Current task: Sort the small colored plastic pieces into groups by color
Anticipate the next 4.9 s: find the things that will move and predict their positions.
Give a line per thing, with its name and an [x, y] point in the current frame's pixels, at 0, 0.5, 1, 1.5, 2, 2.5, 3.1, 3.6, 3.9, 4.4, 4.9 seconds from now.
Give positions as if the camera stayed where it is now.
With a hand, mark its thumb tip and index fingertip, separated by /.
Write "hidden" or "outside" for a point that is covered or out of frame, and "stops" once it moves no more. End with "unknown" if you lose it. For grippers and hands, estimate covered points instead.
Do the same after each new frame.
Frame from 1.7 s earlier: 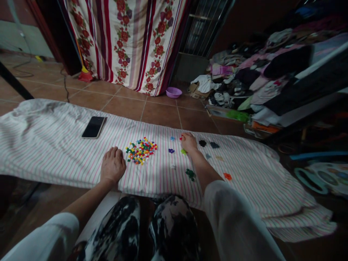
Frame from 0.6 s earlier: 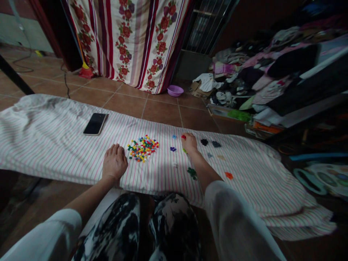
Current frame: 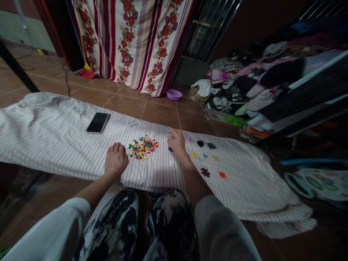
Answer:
small red plastic piece: hidden hidden hidden hidden hidden [144, 136] [149, 133] [178, 133] [185, 137] [182, 139] [182, 138]
right hand: [170, 136]/[166, 133] [143, 142]/[138, 141] [138, 144]/[136, 144] [137, 144]/[136, 144] [140, 140]/[137, 142] [144, 137]/[142, 138] [150, 130]/[150, 132] [179, 134]/[177, 132] [186, 138]/[184, 134] [182, 140]/[179, 137] [184, 141]/[181, 135]

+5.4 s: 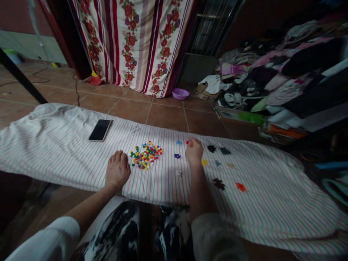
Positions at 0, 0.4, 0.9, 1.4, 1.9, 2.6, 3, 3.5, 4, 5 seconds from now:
small red plastic piece: hidden hidden hidden hidden [152, 143] [164, 138] [191, 143] [191, 145] [190, 144] hidden
right hand: [190, 143]/[186, 138] [164, 145]/[160, 145] [154, 149]/[150, 149] [153, 149]/[150, 148] [154, 144]/[152, 144] [166, 140]/[163, 138] [194, 144]/[192, 141] [194, 148]/[191, 145] [195, 148]/[191, 145] [164, 149]/[161, 147]

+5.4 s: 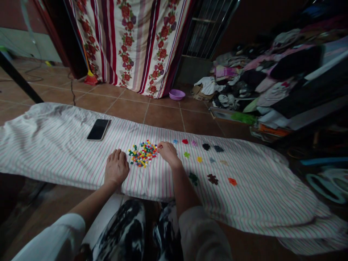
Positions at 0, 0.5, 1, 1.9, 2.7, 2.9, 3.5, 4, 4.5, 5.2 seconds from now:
small red plastic piece: [158, 147] [155, 146] [151, 144] [172, 138] [187, 143] [187, 143] [186, 142] hidden hidden hidden
right hand: [159, 148]/[157, 148] [156, 148]/[154, 149] [152, 146]/[150, 145] [173, 141]/[170, 139] [188, 146]/[185, 142] [188, 146]/[185, 142] [188, 144]/[186, 140] [152, 144]/[148, 143] stops

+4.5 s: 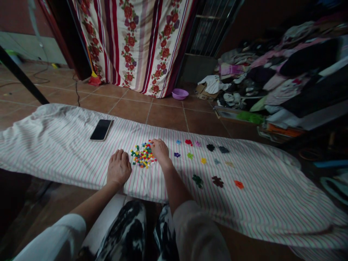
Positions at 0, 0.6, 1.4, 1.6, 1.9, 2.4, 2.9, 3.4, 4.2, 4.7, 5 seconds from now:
small light blue plastic piece: hidden hidden hidden hidden [152, 142] [163, 139] [180, 141] [180, 141] [179, 141] [178, 141] hidden
right hand: [154, 145]/[151, 143] [153, 145]/[150, 144] [152, 145]/[149, 144] [152, 145]/[149, 143] [154, 144]/[151, 143] [165, 140]/[161, 138] [183, 143]/[179, 139] [182, 144]/[179, 140] [181, 145]/[177, 139] [181, 143]/[178, 138] [167, 140]/[162, 137]

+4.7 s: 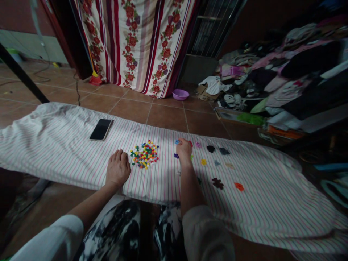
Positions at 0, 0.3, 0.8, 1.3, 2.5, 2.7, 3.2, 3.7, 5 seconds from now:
small light blue plastic piece: hidden hidden hidden hidden [147, 142] [153, 138] [174, 138] [177, 141] hidden
right hand: [181, 144]/[178, 139] [167, 141]/[162, 138] [151, 146]/[146, 144] [150, 145]/[146, 142] [150, 143]/[146, 142] [155, 141]/[152, 139] [175, 141]/[172, 137] [179, 144]/[176, 139] [142, 146]/[140, 144]

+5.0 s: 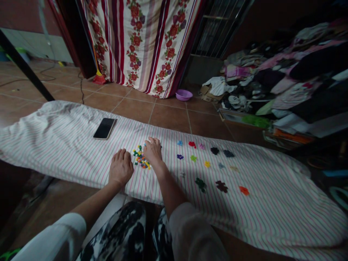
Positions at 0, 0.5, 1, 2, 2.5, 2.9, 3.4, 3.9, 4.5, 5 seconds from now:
small light blue plastic piece: hidden [144, 143] [147, 140] [183, 142] [181, 143] [180, 143] [180, 143] [181, 144] hidden hidden
right hand: [145, 146]/[143, 144] [146, 146]/[142, 145] [150, 143]/[146, 140] [185, 145]/[182, 140] unknown

